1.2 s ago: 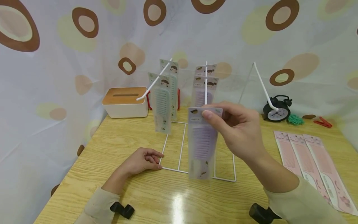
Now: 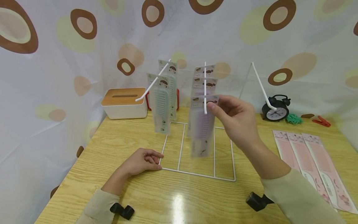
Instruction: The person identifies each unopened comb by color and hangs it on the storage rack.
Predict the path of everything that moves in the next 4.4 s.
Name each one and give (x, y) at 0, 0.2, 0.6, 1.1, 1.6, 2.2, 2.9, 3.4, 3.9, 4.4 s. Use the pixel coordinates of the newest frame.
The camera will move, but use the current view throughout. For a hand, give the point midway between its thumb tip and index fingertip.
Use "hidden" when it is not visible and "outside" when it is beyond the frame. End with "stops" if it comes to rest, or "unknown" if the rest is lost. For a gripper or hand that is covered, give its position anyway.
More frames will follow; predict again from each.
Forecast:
purple comb in clear packet: (203, 126) (198, 124) (200, 120) stops
pink comb in clear packet: (290, 161) (290, 161) (290, 161) (290, 161) (290, 161) (290, 161) (290, 161) (288, 162) (281, 161) (281, 167)
right hand: (211, 104) (211, 104) (214, 103) (220, 111) (235, 128) (258, 135) (275, 132) (276, 133) (275, 130) (281, 130)

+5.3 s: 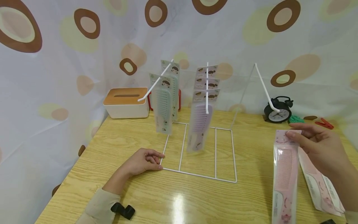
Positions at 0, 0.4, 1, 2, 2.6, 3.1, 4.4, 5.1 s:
pink comb in clear packet: (286, 176) (287, 159) (264, 146) (262, 140) (258, 140) (250, 130) (246, 104) (245, 102)
right hand: (288, 129) (302, 128) (283, 106) (281, 108) (282, 106) (275, 97) (268, 79) (267, 77)

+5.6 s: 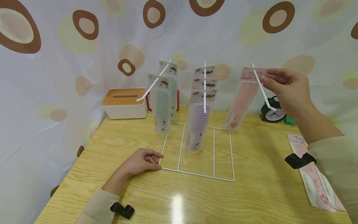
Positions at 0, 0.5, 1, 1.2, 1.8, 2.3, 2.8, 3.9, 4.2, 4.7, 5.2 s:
pink comb in clear packet: (308, 170) (308, 170) (308, 170) (308, 170) (308, 170) (304, 166) (306, 168) (269, 147) (258, 137) (249, 127) (244, 111)
right hand: (264, 77) (273, 95) (288, 116) (293, 124) (291, 137) (289, 133) (305, 124) (293, 108) (283, 104) (273, 93) (269, 84)

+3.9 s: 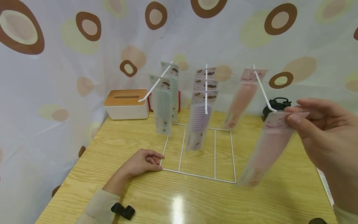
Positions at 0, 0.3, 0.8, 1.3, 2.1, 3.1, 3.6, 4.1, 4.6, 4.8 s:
pink comb in clear packet: (269, 149) (260, 139) (251, 129) (246, 113) stops
pink comb in clear packet: (324, 184) (324, 184) (324, 184) (324, 184) (324, 184) (324, 184) (316, 170) (311, 171) (301, 160) hidden
right hand: (295, 110) (285, 105) (274, 95) (271, 86) (283, 104) (309, 136) (310, 139) (317, 137) (324, 127) (322, 126)

